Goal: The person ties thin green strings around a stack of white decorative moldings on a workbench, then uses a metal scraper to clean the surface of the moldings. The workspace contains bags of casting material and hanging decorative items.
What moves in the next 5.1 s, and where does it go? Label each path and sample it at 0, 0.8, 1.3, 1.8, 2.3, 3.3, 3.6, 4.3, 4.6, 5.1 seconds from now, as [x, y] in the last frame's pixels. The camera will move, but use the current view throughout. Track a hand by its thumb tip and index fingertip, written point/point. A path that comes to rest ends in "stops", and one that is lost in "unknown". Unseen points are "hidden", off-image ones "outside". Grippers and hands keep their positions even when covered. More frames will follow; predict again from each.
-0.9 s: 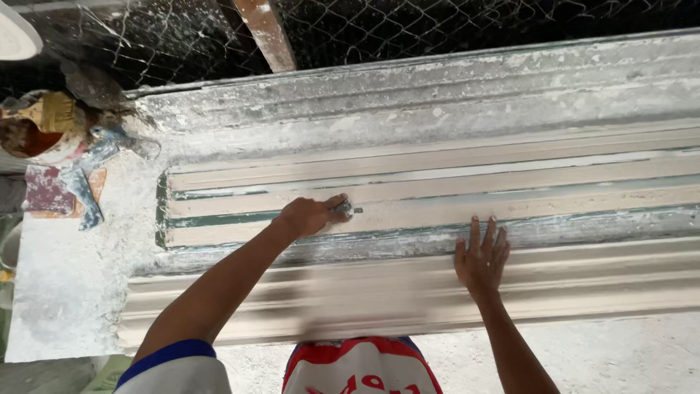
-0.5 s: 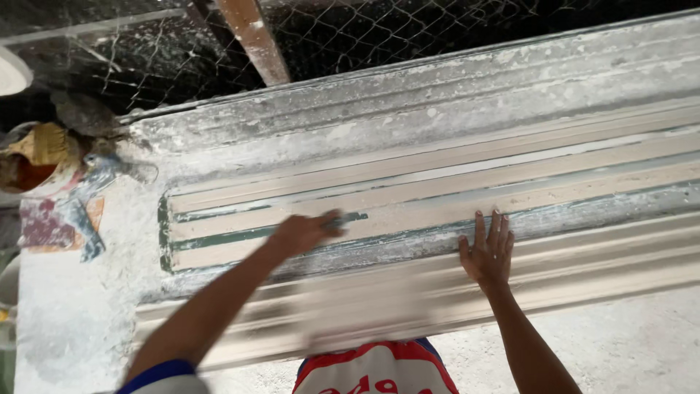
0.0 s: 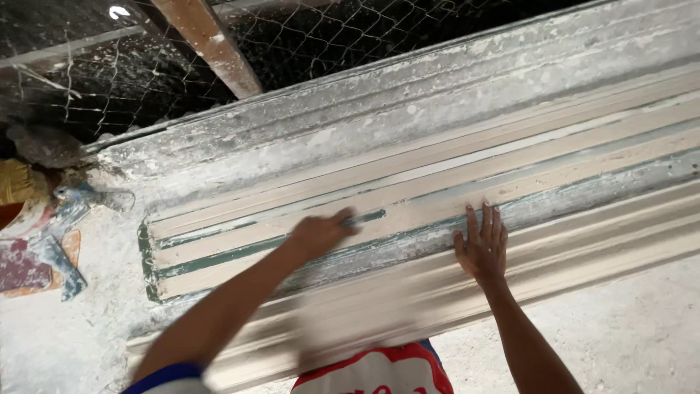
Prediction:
small metal scraper: [348, 222] [360, 217] [366, 213] [387, 207] [463, 187] [510, 183] [492, 186] [547, 175] [564, 170] [517, 182]
left hand: [341, 233]/[359, 228] [344, 232]/[366, 229] [356, 228]/[376, 224] [376, 222]/[394, 220] [462, 201]/[457, 200] [497, 194]/[514, 193] [488, 199]/[500, 190] [538, 186]/[553, 185] [562, 183]/[572, 183] [500, 193]/[516, 183]
right hand: [458, 229]/[469, 202] [463, 224]/[475, 199] [462, 224]/[473, 199] [461, 225]/[471, 201] [476, 232]/[483, 209] [593, 200]/[600, 177] [595, 197]/[604, 174] [613, 189]/[620, 167] [627, 204]/[630, 182] [674, 192]/[680, 170]

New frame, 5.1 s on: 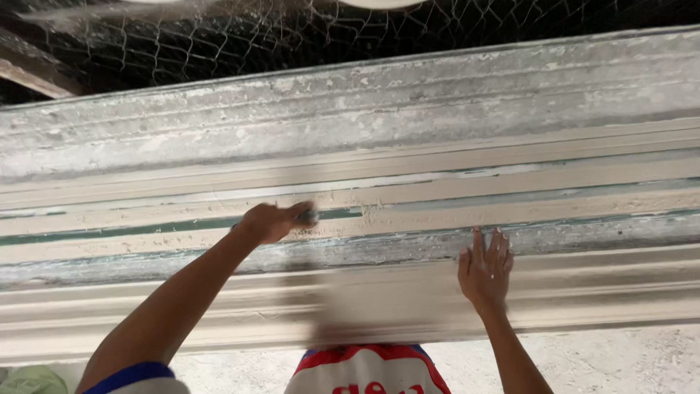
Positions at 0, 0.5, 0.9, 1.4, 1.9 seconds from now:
small metal scraper: [307, 216] [320, 212] [340, 207] [393, 208] [422, 203]
left hand: [280, 224]/[308, 217] [291, 219]/[325, 224] [320, 214]/[346, 216] [380, 218]/[401, 219] [408, 214]/[421, 217]
right hand: [463, 251]/[476, 228] [470, 241]/[485, 218] [479, 239]/[494, 215] [483, 241]/[495, 218] [493, 241]/[506, 218]

